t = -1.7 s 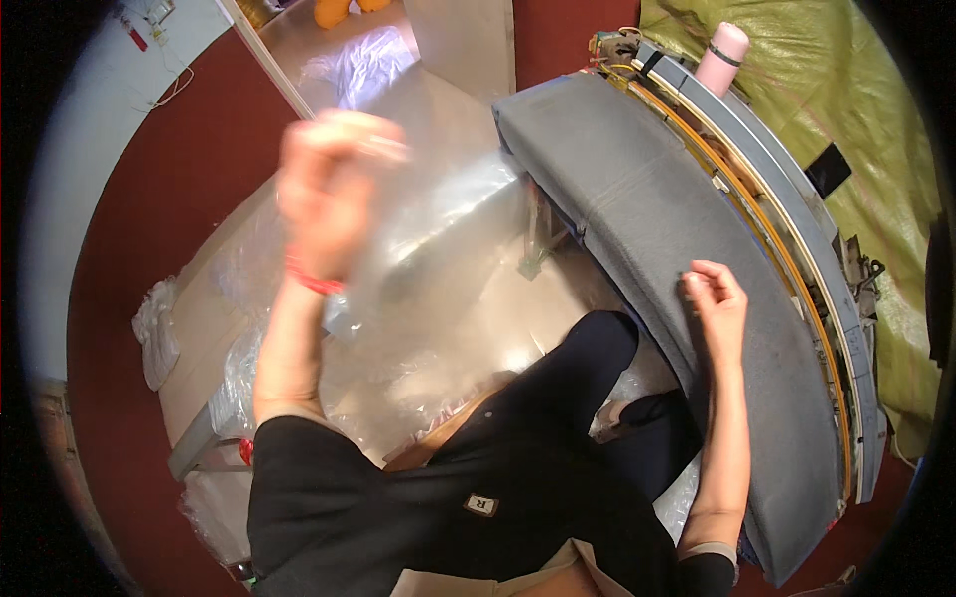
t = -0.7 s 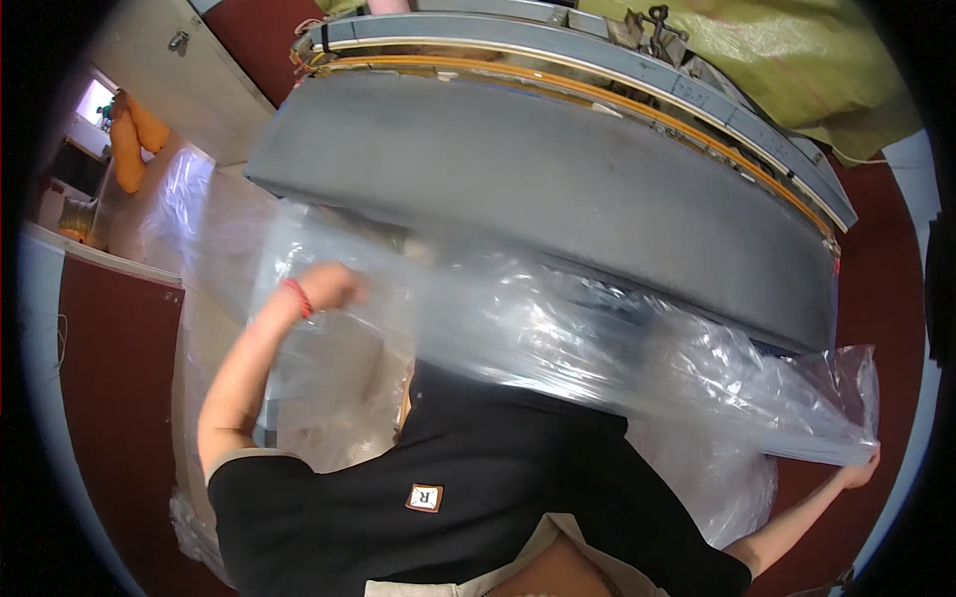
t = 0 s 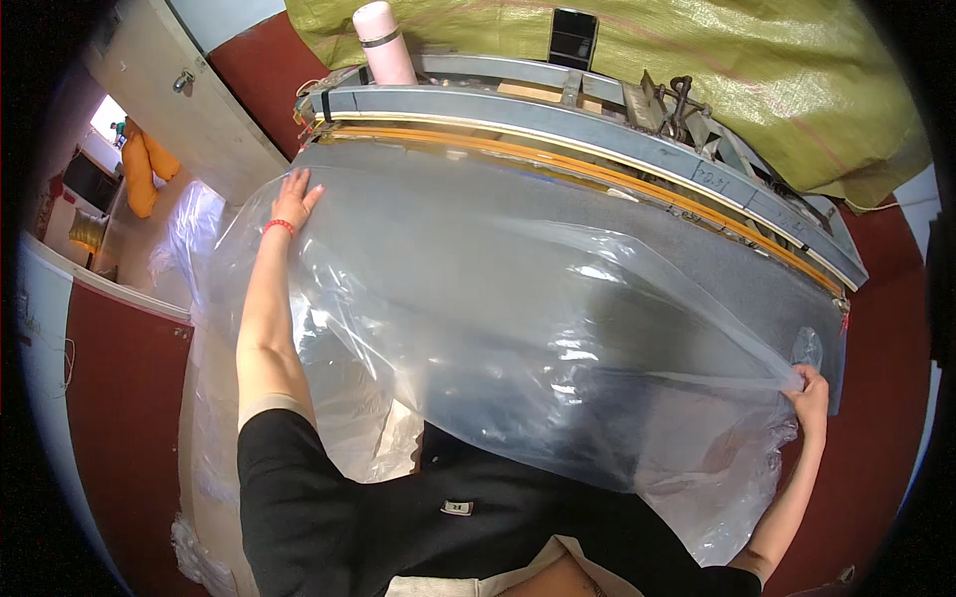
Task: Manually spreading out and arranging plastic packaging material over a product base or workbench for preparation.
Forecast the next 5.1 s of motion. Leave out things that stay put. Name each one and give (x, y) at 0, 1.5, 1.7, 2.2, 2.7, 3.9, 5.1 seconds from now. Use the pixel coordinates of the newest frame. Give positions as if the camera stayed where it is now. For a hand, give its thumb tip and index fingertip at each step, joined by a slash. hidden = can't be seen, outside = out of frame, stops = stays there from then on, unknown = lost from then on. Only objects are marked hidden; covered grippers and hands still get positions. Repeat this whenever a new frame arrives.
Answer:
large clear plastic sheet: (493, 343) (484, 311) (420, 314) (388, 333) (353, 402) (498, 411) (660, 396)
left hand: (326, 193)/(309, 169) (331, 287)/(305, 253) (287, 428)/(255, 425) (224, 508)/(227, 509) (478, 466)/(478, 455) (83, 191)/(80, 179) (676, 331)/(690, 287)
right hand: (786, 390)/(796, 371) (825, 312)/(832, 303) (808, 253)/(823, 245) (710, 212)/(713, 186) (466, 403)/(445, 364) (892, 306)/(898, 296) (746, 415)/(756, 387)

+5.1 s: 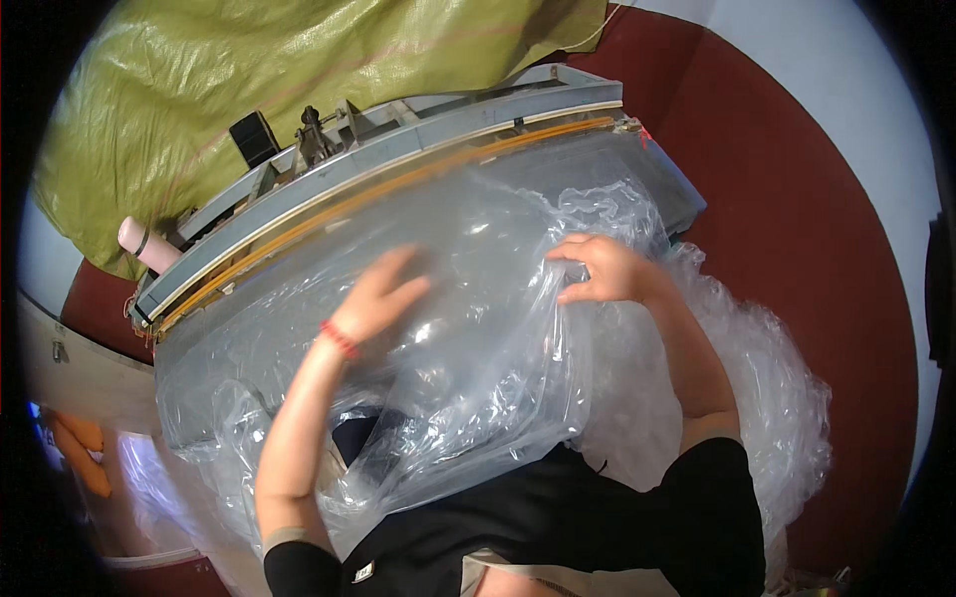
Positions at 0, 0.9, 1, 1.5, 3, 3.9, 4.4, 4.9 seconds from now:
large clear plastic sheet: (463, 343) (494, 320) (494, 317) (509, 302) (307, 381) (359, 394) (367, 388) (411, 314)
left hand: (423, 288)/(417, 246) (508, 238)/(495, 232) (513, 239)/(503, 233) (514, 251)/(509, 244) (136, 390)/(124, 377) (251, 395)/(234, 376) (238, 348)/(231, 350) (187, 324)/(191, 328)
right hand: (571, 292)/(560, 263) (553, 176)/(569, 164) (549, 172)/(561, 172) (614, 163)/(622, 165) (638, 142)/(647, 147) (660, 150)/(667, 157) (724, 153)/(718, 156) (613, 128)/(614, 135)

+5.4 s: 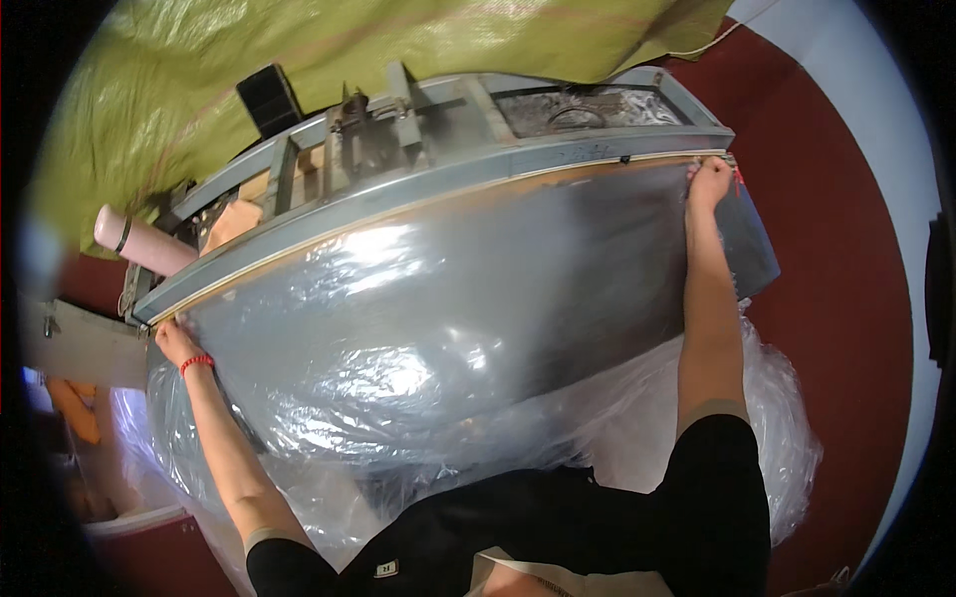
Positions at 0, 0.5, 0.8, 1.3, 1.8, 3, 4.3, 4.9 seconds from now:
large clear plastic sheet: (448, 336) (395, 369) (327, 451) (372, 463) (326, 501) (568, 398) (362, 436) (380, 416)
left hand: (168, 317)/(175, 320) (180, 330)/(180, 326) (166, 451)/(162, 448) (355, 530)/(352, 523) (151, 488)/(146, 471) (573, 319)/(567, 314) (192, 426)/(175, 408) (227, 365)/(221, 360)
right hand: (708, 155)/(707, 157) (650, 112)/(659, 105) (244, 343)/(231, 320) (695, 214)/(700, 211) (821, 260)/(824, 267) (740, 215)/(749, 221) (744, 206)/(751, 212) (789, 216)/(783, 217)

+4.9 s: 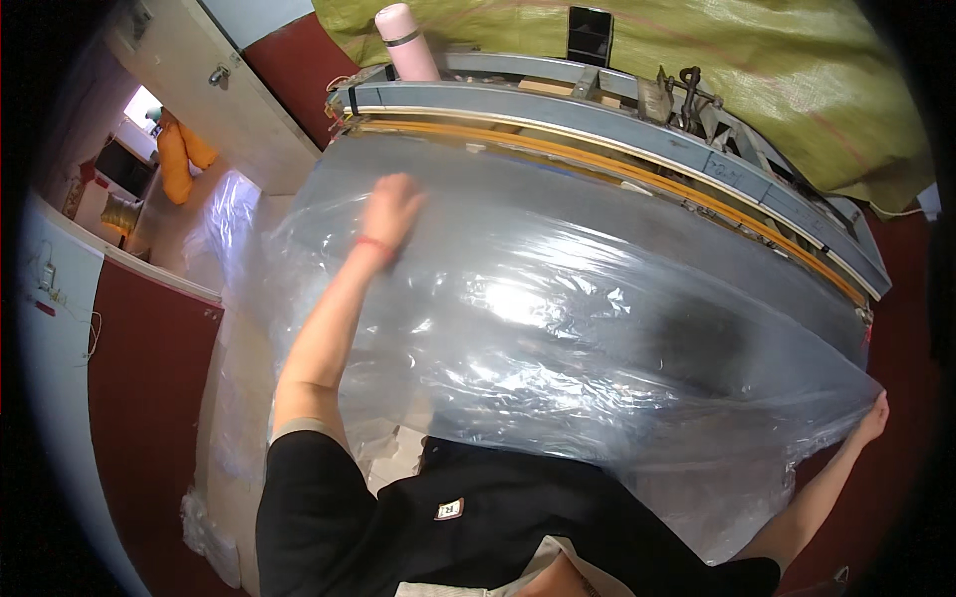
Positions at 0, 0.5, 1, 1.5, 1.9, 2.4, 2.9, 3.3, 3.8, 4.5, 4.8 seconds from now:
large clear plastic sheet: (523, 328) (611, 323) (636, 315) (615, 308) (494, 294) (417, 322) (424, 335) (401, 357) (451, 335) (616, 364) (654, 386)
left hand: (417, 198)/(413, 191) (380, 136)/(385, 143) (376, 126)/(375, 136) (373, 130)/(378, 132) (332, 175)/(329, 172) (407, 286)/(403, 281) (430, 387)/(429, 379) (281, 394)/(286, 388) (323, 250)/(325, 239) (395, 172)/(380, 152) (557, 197)/(558, 191)
right hand: (883, 392)/(879, 391) (893, 364)/(889, 364) (858, 294)/(856, 300) (865, 302)/(866, 304) (616, 179)/(636, 137) (706, 234)/(705, 242) (836, 280)/(835, 283) (852, 298)/(855, 304) (862, 328)/(860, 327) (853, 364)/(852, 370) (851, 359)/(851, 366)

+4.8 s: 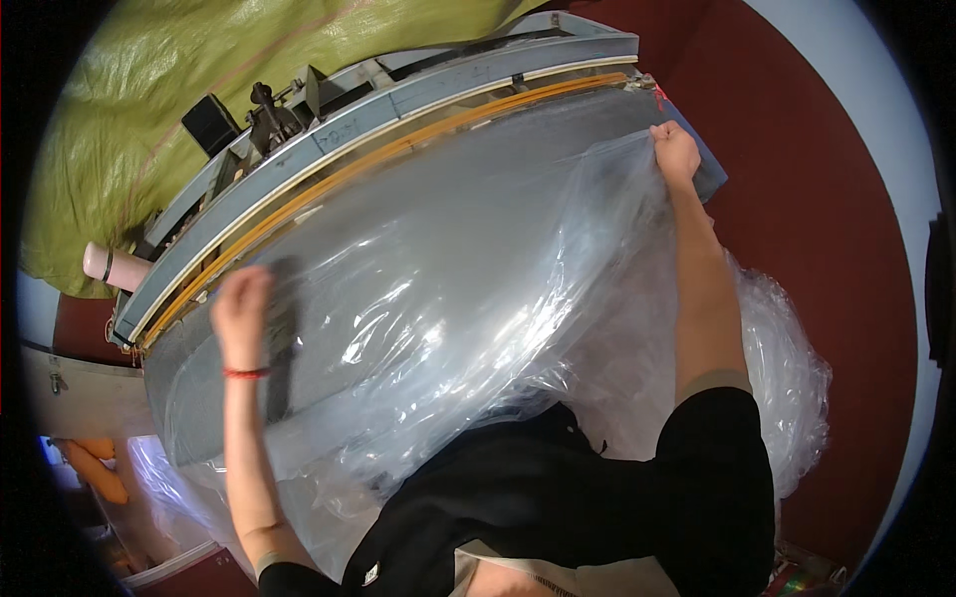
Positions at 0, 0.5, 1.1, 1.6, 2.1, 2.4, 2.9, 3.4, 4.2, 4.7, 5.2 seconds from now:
large clear plastic sheet: (463, 343) (436, 361) (340, 392) (337, 399) (333, 401) (332, 400) (323, 404) (321, 409) (331, 397) (369, 316) (404, 288)
left hand: (256, 291)/(255, 284) (474, 287)/(484, 263) (239, 448)/(234, 426) (213, 408)/(191, 396) (211, 419)/(184, 402) (193, 414)/(189, 404) (173, 416)/(167, 404) (177, 421)/(176, 414) (186, 393)/(183, 398) (122, 365)/(131, 367) (150, 341)/(156, 348)
right hand: (653, 127)/(659, 133) (650, 126)/(654, 128) (655, 124)/(663, 129) (656, 121)/(665, 127) (659, 120)/(667, 128) (657, 119)/(666, 126) (658, 120)/(666, 127) (658, 120)/(667, 128) (672, 117)/(675, 120) (683, 84)/(679, 93) (616, 75)/(620, 82)

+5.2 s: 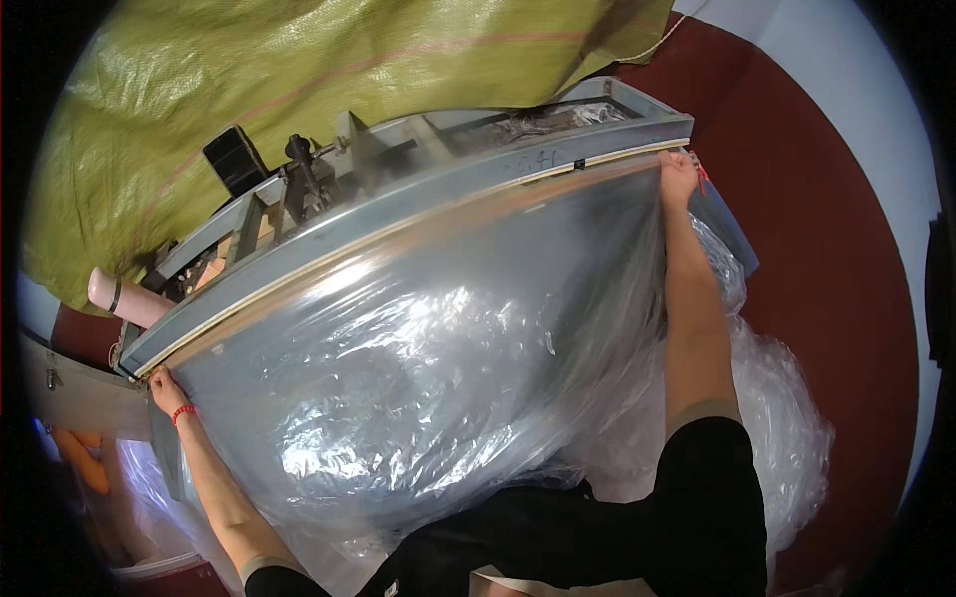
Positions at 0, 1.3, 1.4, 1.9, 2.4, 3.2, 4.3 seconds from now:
large clear plastic sheet: (441, 366) (329, 513) (326, 518) (322, 561) (335, 502) (381, 408) (336, 528)
left hand: (159, 367)/(166, 375) (216, 461)/(223, 465) (220, 468)/(228, 472) (238, 505)/(230, 506) (223, 415)/(226, 408) (250, 316)/(247, 319) (243, 469)/(239, 471)
right hand: (663, 150)/(665, 156) (512, 269)/(504, 238) (399, 322)/(380, 289) (253, 505)/(256, 501) (357, 439)/(345, 412) (413, 244)/(429, 245) (263, 448)/(244, 438)

